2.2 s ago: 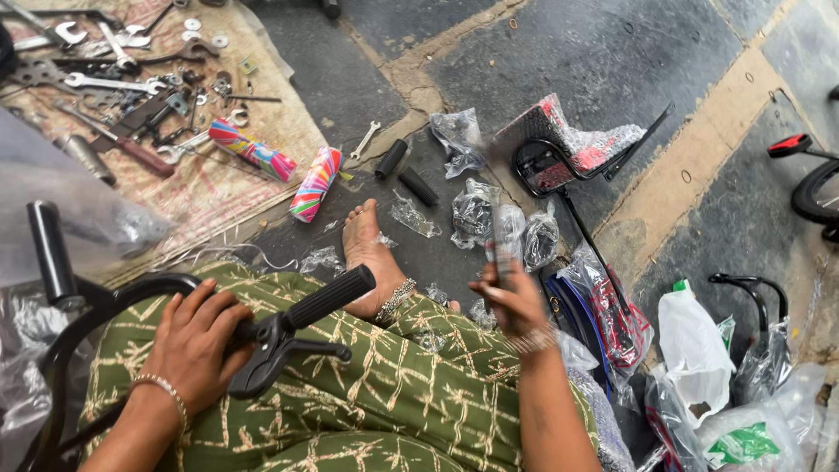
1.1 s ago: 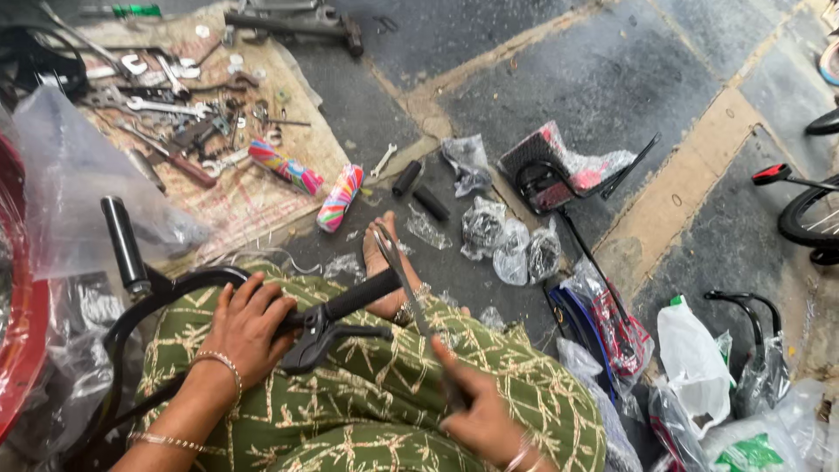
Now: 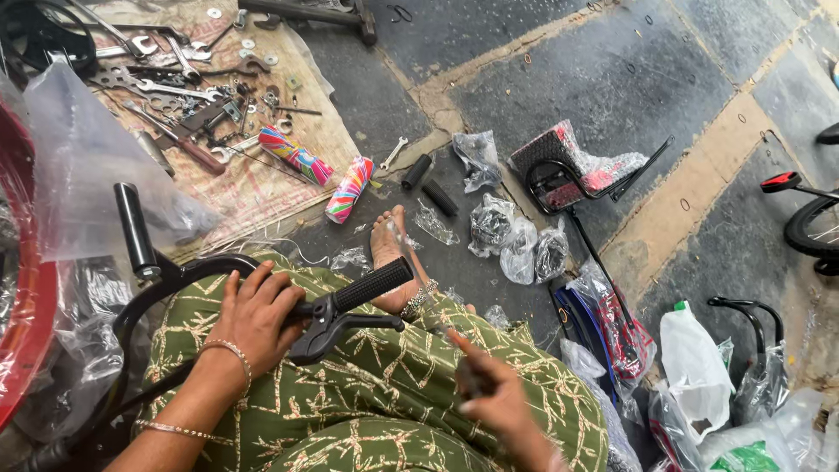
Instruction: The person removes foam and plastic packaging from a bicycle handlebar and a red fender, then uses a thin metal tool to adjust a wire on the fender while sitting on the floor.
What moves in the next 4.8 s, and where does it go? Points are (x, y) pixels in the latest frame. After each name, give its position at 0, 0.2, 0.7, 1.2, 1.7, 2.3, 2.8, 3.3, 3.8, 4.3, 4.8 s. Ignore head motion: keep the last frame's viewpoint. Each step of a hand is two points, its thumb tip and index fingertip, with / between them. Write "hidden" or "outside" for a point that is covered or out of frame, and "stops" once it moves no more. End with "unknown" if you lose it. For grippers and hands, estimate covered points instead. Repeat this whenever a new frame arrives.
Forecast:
black bicycle handlebar: (177, 279) (176, 279) (184, 277) (197, 270) (192, 287) (133, 285) (360, 266) (397, 268) (390, 284) (396, 286) (388, 281)
large flat wrench: (433, 299) (505, 297) (430, 312) (482, 291) (479, 266) (471, 269) (500, 268) stops
multicolored pad cover: (349, 189) (349, 189) (349, 189) (349, 189) (349, 189) (349, 189) (349, 189) (349, 189) (349, 189) (344, 185) (384, 159)
left hand: (301, 327)/(301, 290) (301, 329)/(301, 291) (299, 330)/(301, 291) (293, 333)/(300, 290) (250, 333)/(270, 300) (144, 66)/(141, 29) (218, 83)/(209, 40) (292, 177)/(291, 169) (323, 237)/(329, 242) (359, 260)/(360, 259) (365, 267)/(356, 264)
right hand: (457, 417)/(451, 340) (488, 387)/(496, 322) (464, 403)/(457, 340) (494, 354)/(489, 302) (491, 316)/(488, 281) (471, 311)/(481, 279) (468, 362)/(499, 305) (507, 365)/(525, 341) (511, 378)/(524, 356) (359, 225)/(351, 200) (379, 176)/(380, 159)

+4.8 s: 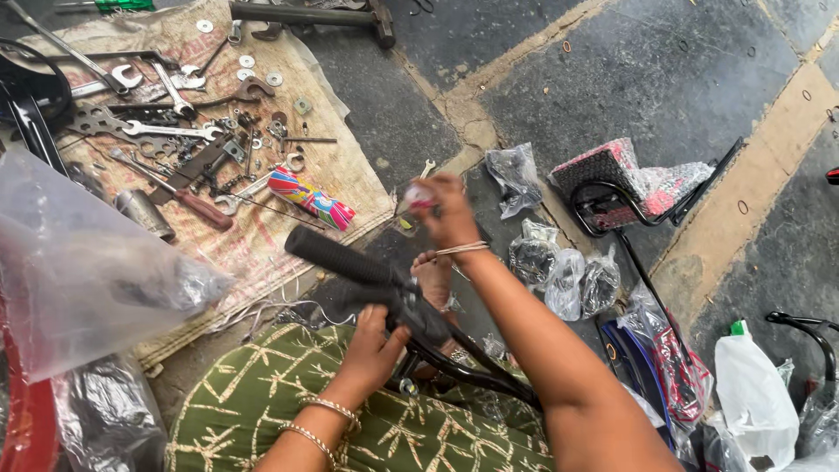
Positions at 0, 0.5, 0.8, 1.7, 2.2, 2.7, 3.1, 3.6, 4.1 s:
black bicycle handlebar: (439, 354) (440, 300) (461, 299) (481, 287) stops
multicolored pad cover: (419, 199) (516, 362) (522, 394) (505, 403) (507, 393) (540, 386) (577, 385) (605, 355) (605, 355)
white foam tube: hidden hidden hidden hidden hidden (485, 413) (480, 391) (517, 402) (516, 410)
left hand: (408, 328)/(396, 321) (396, 298)/(388, 270) (408, 299)/(376, 267) (523, 428)/(507, 380) (511, 414)/(496, 362) (486, 404)/(488, 352) (499, 399)/(477, 337) (518, 446)/(506, 362) (517, 454)/(508, 387)
right hand: (415, 218)/(415, 199) (513, 424)/(512, 429) (515, 452)/(511, 455) (539, 420)/(542, 413) (553, 412)/(551, 405) (612, 400)/(609, 395) (638, 390)/(641, 383) (523, 413)/(537, 364) (534, 420)/(540, 371)

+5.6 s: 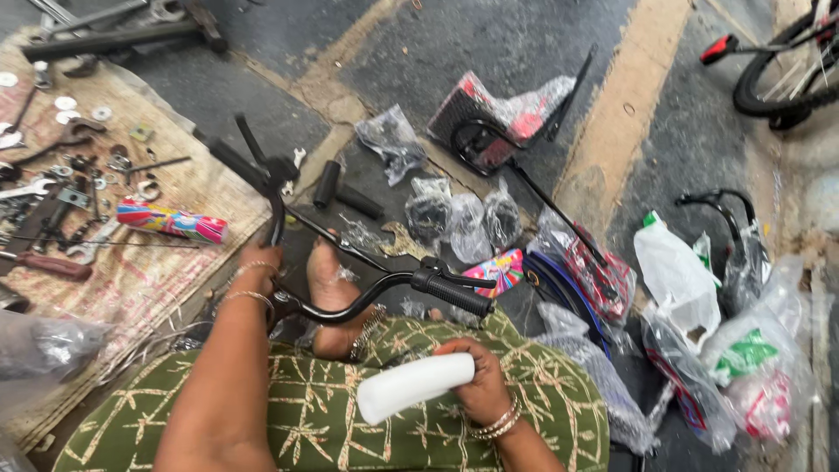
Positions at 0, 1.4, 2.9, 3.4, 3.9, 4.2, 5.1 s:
black bicycle handlebar: (343, 249) (324, 294) (326, 312) (317, 314) (319, 325) (303, 308) (314, 306)
multicolored pad cover: (496, 273) (496, 273) (496, 273) (496, 273) (496, 273) (492, 277) (393, 339)
white foam tube: (414, 385) (331, 268) (334, 291) (325, 295) (317, 315) (295, 299) (325, 290)
left hand: (283, 248)/(271, 239) (252, 308)/(243, 274) (266, 299)/(263, 286) (268, 308)/(254, 271) (249, 314)/(240, 308) (201, 302)/(204, 302) (255, 285)/(251, 278)
right hand: (442, 376)/(440, 356) (374, 279)/(360, 256) (351, 315)/(346, 275) (346, 324)/(337, 283) (507, 271)/(500, 262) (467, 321)/(462, 298) (462, 241)/(457, 223)

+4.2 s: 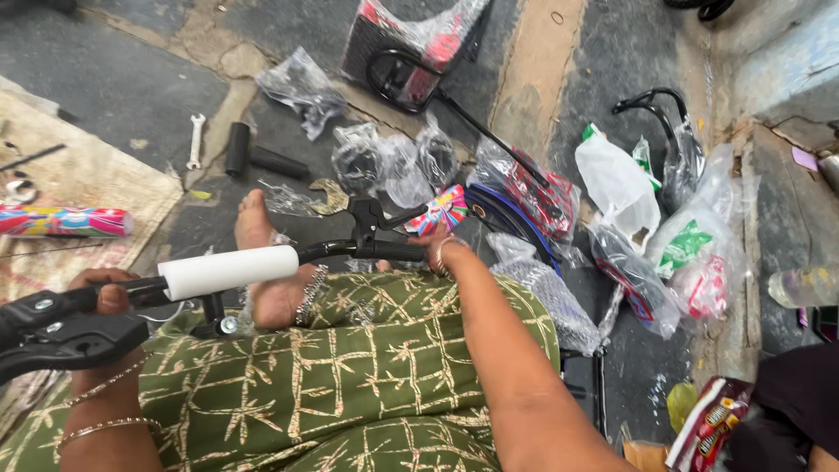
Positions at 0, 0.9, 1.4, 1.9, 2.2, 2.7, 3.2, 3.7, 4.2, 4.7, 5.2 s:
black bicycle handlebar: (236, 278) (257, 266) (216, 285) (215, 285) (225, 279) (219, 281) (226, 263) (220, 261) (220, 259) (219, 245) (231, 247)
multicolored pad cover: (438, 214) (275, 253) (102, 293) (141, 293) (168, 306) (182, 296) (208, 265) (181, 252) (184, 255) (200, 247) (208, 248)
white foam tube: (229, 271) (260, 255) (223, 275) hidden hidden hidden hidden hidden hidden hidden hidden
left hand: (117, 291)/(126, 292) (179, 264)/(175, 258) (169, 263)/(165, 258) (162, 255)/(170, 242) (164, 253)/(172, 240) (170, 250)/(155, 225) (205, 257)/(180, 241) (202, 262)/(187, 249) (191, 234)/(170, 234) (211, 234)/(205, 225) (219, 223)/(221, 213)
right hand: (427, 264)/(419, 242) (370, 169)/(358, 149) (200, 242)/(166, 237) (205, 291)/(203, 278) (212, 285)/(199, 253) (236, 285)/(221, 242) (234, 235)/(221, 223) (234, 235)/(215, 216) (245, 252)/(220, 215) (256, 227)/(240, 213) (266, 222)/(259, 214)

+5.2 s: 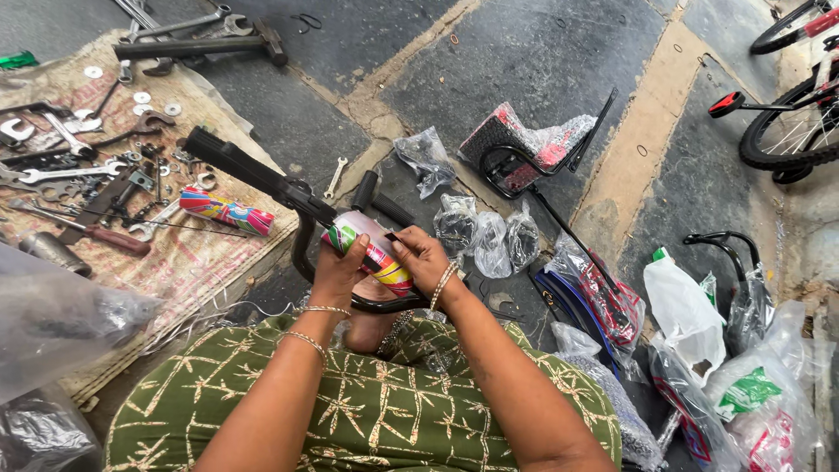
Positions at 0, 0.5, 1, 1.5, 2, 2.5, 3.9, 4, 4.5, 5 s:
black bicycle handlebar: (361, 260) (357, 258) (355, 258) (351, 253) (351, 253) (362, 255) (367, 263) (364, 261) (367, 263) (377, 271)
multicolored pad cover: (371, 253) (368, 253) (363, 250) (355, 242) (352, 243) (368, 247) (375, 256) (371, 255) (371, 253) (383, 267)
left hand: (362, 237)/(361, 230) (362, 235)/(362, 229) (361, 231)/(350, 228) (359, 235)/(357, 229) (370, 246)/(347, 237) (362, 250)/(353, 229) (353, 243)/(365, 235) (349, 242)/(361, 236) (372, 248)/(366, 233) (381, 261)/(382, 246)
right hand: (394, 246)/(387, 239) (390, 248)/(388, 240) (384, 255)/(382, 246) (382, 263)/(375, 248) (384, 259)/(379, 247) (380, 283)/(375, 252) (385, 319)/(384, 276) (383, 325)/(385, 277) (472, 325)/(513, 294) (461, 328)/(473, 308)

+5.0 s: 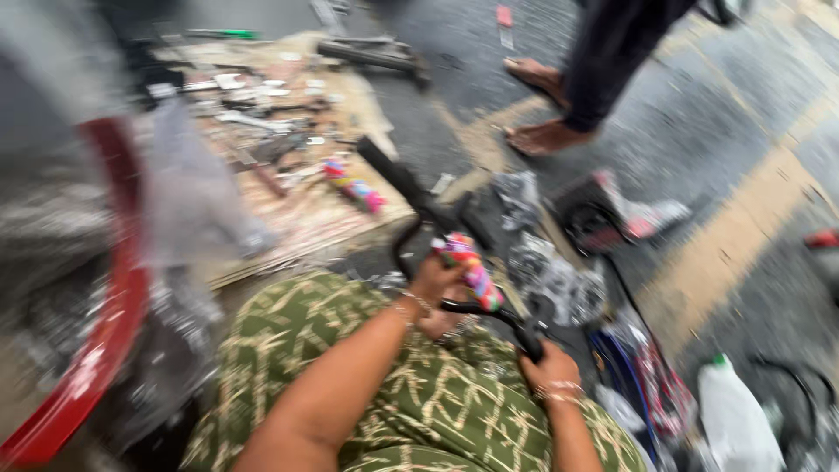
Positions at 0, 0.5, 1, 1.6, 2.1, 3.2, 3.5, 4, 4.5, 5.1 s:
black bicycle handlebar: (459, 275) (455, 271) (441, 305) (440, 309) (424, 292) (443, 299) (449, 289) (294, 200) outside outside
multicolored pad cover: (469, 270) (465, 270) (447, 304) (444, 306) (423, 299) (446, 297) (451, 286) (315, 188) outside outside
left hand: (470, 263)/(472, 253) (406, 270)/(371, 239) (337, 318)/(330, 234) (341, 299)/(330, 256) (296, 235)/(293, 247) (324, 308)/(270, 274) (320, 304)/(305, 299) (116, 373)/(42, 396) outside outside
right hand: (519, 352)/(534, 339) (517, 347)/(534, 344) (523, 354)/(542, 346) (523, 356)/(540, 346) (522, 353)/(535, 346) (518, 327)/(542, 317) (532, 312)/(558, 300) (607, 284)/(667, 270) (572, 334)/(586, 321) (558, 346)/(566, 330)

